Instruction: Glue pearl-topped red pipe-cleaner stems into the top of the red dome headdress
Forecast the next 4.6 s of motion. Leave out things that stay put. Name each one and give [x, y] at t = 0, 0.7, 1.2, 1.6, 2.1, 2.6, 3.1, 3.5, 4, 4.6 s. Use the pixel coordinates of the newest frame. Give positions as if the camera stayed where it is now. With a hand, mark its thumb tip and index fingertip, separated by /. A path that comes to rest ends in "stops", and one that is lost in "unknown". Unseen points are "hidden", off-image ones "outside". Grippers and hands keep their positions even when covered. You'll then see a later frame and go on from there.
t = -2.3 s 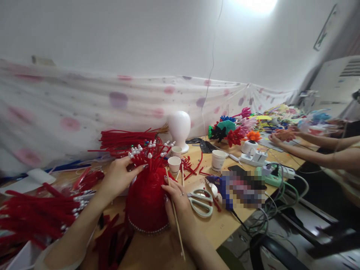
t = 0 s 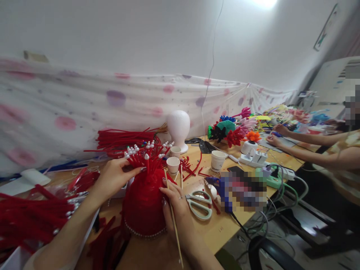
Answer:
left hand: [142, 167]/[144, 163] [141, 168]/[144, 165] [143, 168]/[143, 167] [142, 171]/[142, 169] [140, 170]/[142, 171] [143, 169]/[148, 163] [145, 167]/[147, 161] [143, 169]/[145, 165] [140, 171]/[145, 170] [124, 167]/[123, 161]

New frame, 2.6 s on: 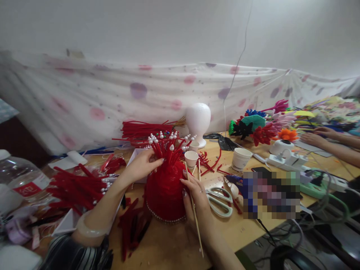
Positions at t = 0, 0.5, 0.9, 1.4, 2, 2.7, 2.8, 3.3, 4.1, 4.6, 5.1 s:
wooden stick: [193, 207] [194, 207] [194, 206] [194, 207] [194, 205] [200, 205] [201, 205] [199, 201] [210, 186] stops
bunch of pearl-topped red pipe-cleaner stems: hidden hidden hidden hidden hidden hidden hidden [107, 208] [112, 195] [175, 212] [169, 213]
left hand: [165, 159]/[170, 155] [167, 158]/[168, 152] [165, 159]/[166, 156] [162, 161]/[166, 161] [148, 156]/[147, 150] [55, 179]/[75, 168] [26, 190]/[47, 183] [92, 211]/[104, 198] [118, 198]/[128, 188] [179, 235]/[184, 214] [183, 223]/[183, 216]
right hand: [187, 194]/[180, 180] [187, 193]/[180, 180] [187, 193]/[180, 180] [186, 193]/[180, 180] [187, 192]/[180, 180] [193, 189]/[186, 178] [197, 188]/[189, 178] [193, 187]/[187, 179] [211, 186]/[206, 181] [190, 248]/[181, 248] [189, 241]/[180, 241]

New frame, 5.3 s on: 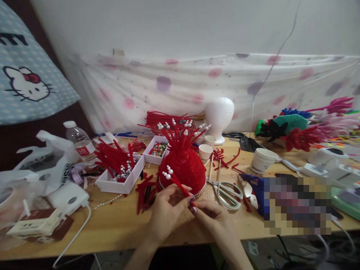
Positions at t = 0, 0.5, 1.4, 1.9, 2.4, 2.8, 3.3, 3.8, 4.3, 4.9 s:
bunch of pearl-topped red pipe-cleaner stems: [178, 184] [174, 183] [174, 196] [183, 209] [179, 210] [183, 202] [199, 201] [230, 153] [204, 138] [202, 136]
left hand: [191, 197]/[189, 191] [189, 188]/[180, 189] [189, 204]/[188, 198] [187, 208]/[191, 194] [188, 206]/[190, 195] [188, 200]/[193, 200] [203, 203]/[204, 207] [174, 166]/[177, 163] [178, 162]/[179, 153] [181, 162]/[184, 155]
right hand: [191, 207]/[188, 206] [191, 206]/[190, 205] [192, 212]/[190, 221] [188, 210]/[191, 223] [190, 207]/[188, 218] [192, 205]/[193, 218] [198, 209]/[195, 206] [211, 152]/[209, 151] [197, 140]/[194, 140] [195, 143]/[193, 144]

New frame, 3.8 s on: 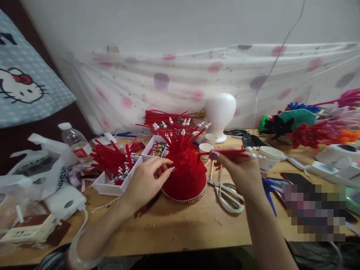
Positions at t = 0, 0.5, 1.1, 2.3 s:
bunch of pearl-topped red pipe-cleaner stems: [232, 154] [203, 137] [202, 136] [198, 140]
left hand: [171, 168]/[175, 165] [176, 163]/[177, 153] [179, 163]/[182, 155] [185, 162]/[188, 154]
right hand: [211, 153]/[209, 152] [196, 139]/[193, 139] [194, 142]/[192, 144] [191, 146]/[188, 144]

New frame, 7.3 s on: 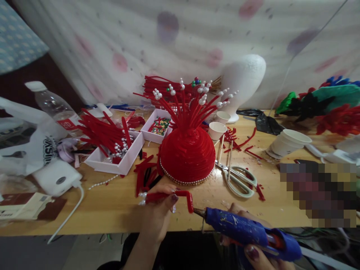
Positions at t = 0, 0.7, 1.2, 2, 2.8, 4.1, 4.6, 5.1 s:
bunch of pearl-topped red pipe-cleaner stems: [166, 197] [162, 194] [193, 250] [333, 252] [232, 113] hidden [227, 102] [216, 103]
blue hot glue gun: [247, 231] [281, 171] stops
left hand: [176, 195]/[169, 192] [176, 192]/[169, 190] [197, 221]/[209, 218] [177, 196]/[192, 193] [181, 126]/[188, 126] [218, 102]/[221, 105] [203, 96]/[208, 96] [204, 94]/[208, 97]
right hand: [240, 242]/[225, 243] [269, 173]/[270, 179] unknown

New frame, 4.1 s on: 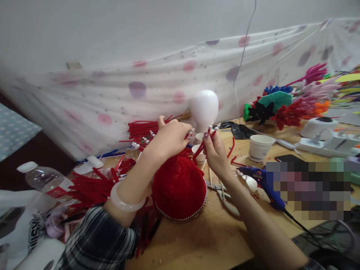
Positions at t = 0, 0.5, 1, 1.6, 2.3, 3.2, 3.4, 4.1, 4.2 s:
bunch of pearl-topped red pipe-cleaner stems: hidden [190, 137] [184, 139] [187, 144] [187, 144] [183, 140] stops
left hand: [185, 138]/[188, 139] [170, 138]/[174, 137] [171, 137]/[175, 138] [169, 137]/[175, 138] [188, 142]/[189, 138] [185, 140]/[184, 141] stops

